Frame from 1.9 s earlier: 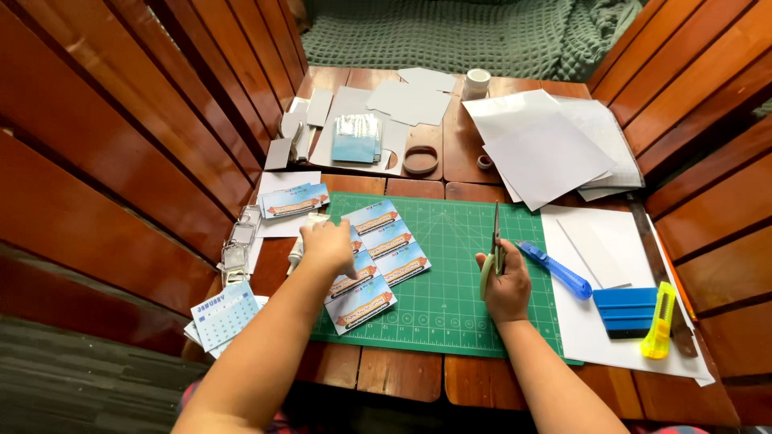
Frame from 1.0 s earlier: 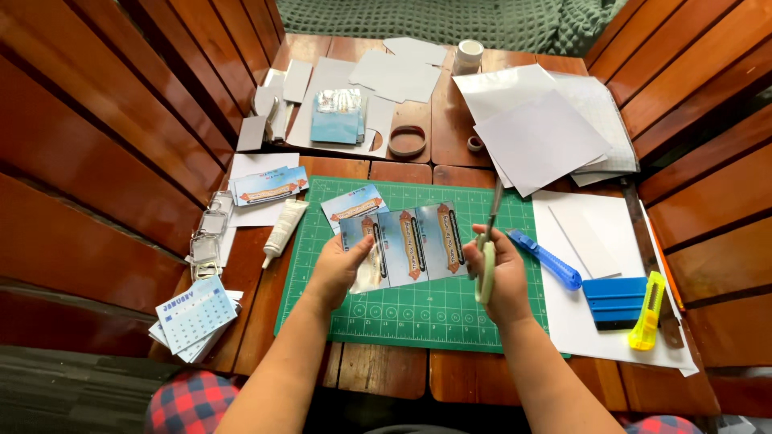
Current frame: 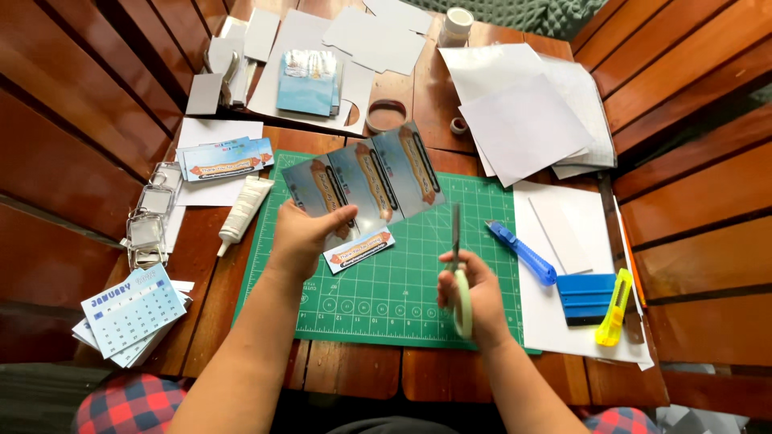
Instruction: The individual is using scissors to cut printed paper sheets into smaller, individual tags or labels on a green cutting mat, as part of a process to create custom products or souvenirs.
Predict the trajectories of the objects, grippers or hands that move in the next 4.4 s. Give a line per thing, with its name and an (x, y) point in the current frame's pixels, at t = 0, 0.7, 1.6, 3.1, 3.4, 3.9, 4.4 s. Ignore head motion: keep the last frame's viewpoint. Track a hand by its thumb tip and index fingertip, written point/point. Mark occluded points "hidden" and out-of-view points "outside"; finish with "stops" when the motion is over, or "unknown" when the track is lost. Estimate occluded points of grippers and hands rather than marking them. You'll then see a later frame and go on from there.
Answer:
scissors with pale green handles: (458, 272) (431, 283) (433, 284) (435, 285) stops
strip of blue printed thank-you labels: (364, 183) (390, 193) (397, 196) (398, 195) (397, 194) (396, 195) (406, 208)
left hand: (362, 208)/(345, 213) (378, 221)/(366, 209) (379, 224)/(373, 206) (378, 226)/(373, 208) (377, 225)/(372, 207) (380, 224)/(373, 207) (389, 235)/(382, 221)
right hand: (437, 275)/(442, 259) (414, 292)/(410, 276) (418, 294)/(411, 275) (418, 295)/(414, 280) stops

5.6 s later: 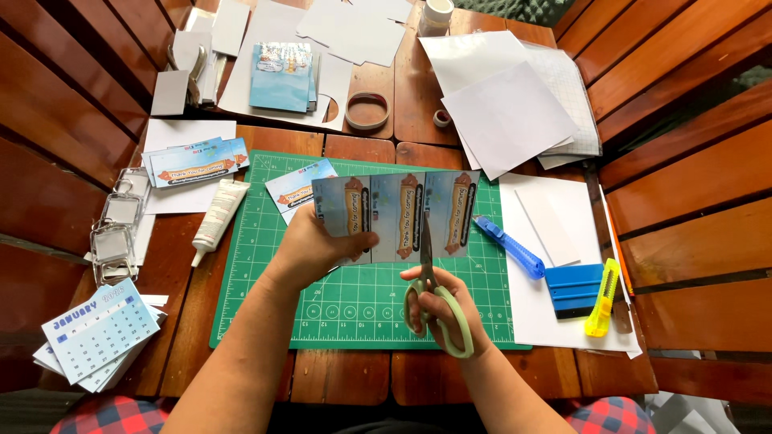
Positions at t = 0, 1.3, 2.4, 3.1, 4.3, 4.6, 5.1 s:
scissors with pale green handles: (429, 281) (435, 287) (436, 287) (435, 286) (442, 291) stops
strip of blue printed thank-you labels: (396, 217) (399, 228) (401, 227) (401, 227) (378, 233) (396, 242) (403, 244)
left hand: (376, 241)/(364, 229) (388, 226)/(377, 235) (385, 225)/(381, 226) (386, 224)/(381, 227) (364, 228)/(360, 220) (386, 239)/(375, 233) (392, 239)/(381, 240)
right hand: (419, 297)/(401, 276) (412, 292)/(411, 281) (412, 293)/(411, 282) (411, 290)/(412, 282) (436, 314)/(420, 259) (427, 301)/(419, 269) (419, 290)/(420, 277)

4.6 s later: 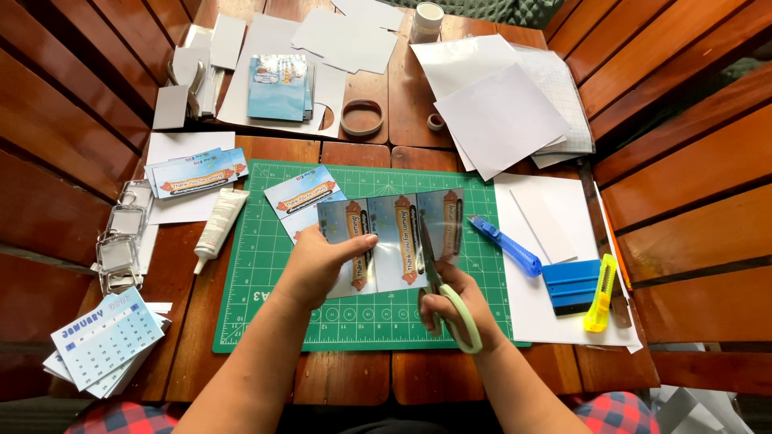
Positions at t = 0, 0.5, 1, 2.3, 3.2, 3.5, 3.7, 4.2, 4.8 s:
scissors with pale green handles: (438, 287) (441, 288) (442, 288) (441, 288) (443, 289) (443, 289) (444, 289) (445, 290) (461, 276)
strip of blue printed thank-you labels: (390, 242) (396, 244) (398, 244) (399, 245) (401, 252) (399, 255) (399, 258) (397, 258) (347, 224)
left hand: (379, 240)/(370, 234) (386, 240)/(375, 241) (390, 238)/(377, 247) (390, 241)/(377, 247) (396, 245)/(380, 254) (396, 249)/(380, 260) (403, 251)/(386, 261) (399, 253)/(389, 252) (344, 223)/(305, 176)
right hand: (423, 300)/(415, 269) (416, 290)/(416, 277) (416, 290)/(418, 279) (414, 289)/(416, 276) (412, 287)/(415, 271) (412, 288)/(417, 271) (415, 291)/(420, 268) (413, 293)/(419, 268) (443, 281)/(438, 268)

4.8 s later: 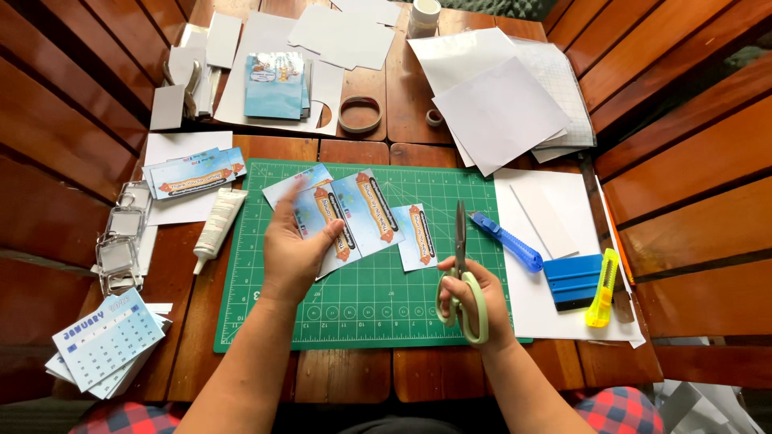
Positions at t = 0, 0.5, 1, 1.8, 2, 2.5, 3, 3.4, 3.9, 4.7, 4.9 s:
scissors with pale green handles: (461, 272) (418, 295) (418, 283) (422, 282) (423, 282) (422, 283) (423, 284) stops
strip of blue printed thank-you labels: (345, 222) (368, 185) (394, 188) (407, 187) (407, 188) (409, 189) (409, 187) (409, 188) (410, 188) (417, 197) (419, 199)
left hand: (341, 221)/(301, 175) (368, 222)/(348, 164) (394, 229)/(383, 164) (405, 227)/(395, 166) (403, 228)/(396, 167) (404, 228)/(395, 167) (406, 229)/(396, 166) (404, 229)/(394, 167) (404, 230)/(394, 167) (413, 240)/(402, 177) (413, 242)/(403, 178)
right hand: (442, 278)/(437, 265) (404, 307)/(398, 293) (402, 295)/(397, 278) (404, 295)/(398, 275) (405, 295)/(399, 277) (406, 298)/(398, 279) (405, 298)/(400, 281) (406, 297)/(401, 282) (405, 298)/(404, 283) stops

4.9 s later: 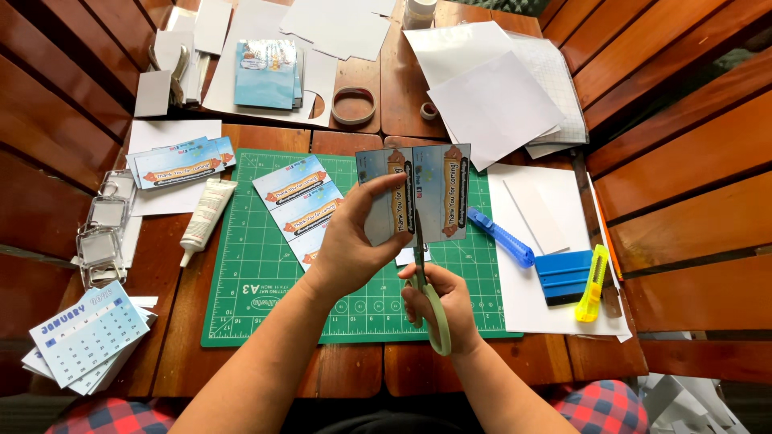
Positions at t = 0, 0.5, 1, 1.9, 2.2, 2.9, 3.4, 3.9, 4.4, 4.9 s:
right hand: (401, 291)/(401, 277) (401, 290)/(401, 277) (400, 288)/(400, 277) (426, 287)/(406, 258) (413, 290)/(406, 266) (407, 290)/(404, 274) (408, 288)/(405, 273) (405, 288)/(403, 274) (404, 287)/(404, 274) (402, 289)/(399, 269)

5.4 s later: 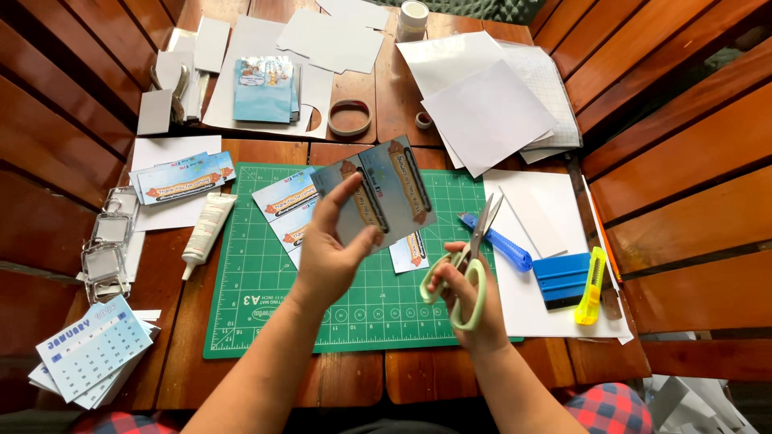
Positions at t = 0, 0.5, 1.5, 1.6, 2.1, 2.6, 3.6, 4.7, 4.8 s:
scissors with pale green handles: (467, 260) (456, 248) (426, 297) (418, 297) (408, 292) (415, 275) (447, 250) (419, 290) (417, 290)
strip of blue printed thank-you labels: (375, 194) (405, 262) (373, 179) (376, 177) (376, 173) (395, 184) (399, 264) (386, 226) (390, 229)
left hand: (380, 234)/(357, 178) (384, 260)/(393, 232) (377, 218)/(359, 167) (380, 217)/(363, 164) (381, 215)/(364, 161) (396, 230)/(379, 167) (391, 260)/(398, 197) (376, 227)/(365, 181) (379, 229)/(369, 184)
right hand: (442, 268)/(445, 250) (429, 279)/(440, 238) (417, 316)/(406, 292) (405, 311)/(395, 292) (395, 305)/(388, 287) (401, 291)/(392, 270) (423, 273)/(424, 230) (420, 307)/(403, 260) (415, 305)/(400, 268)

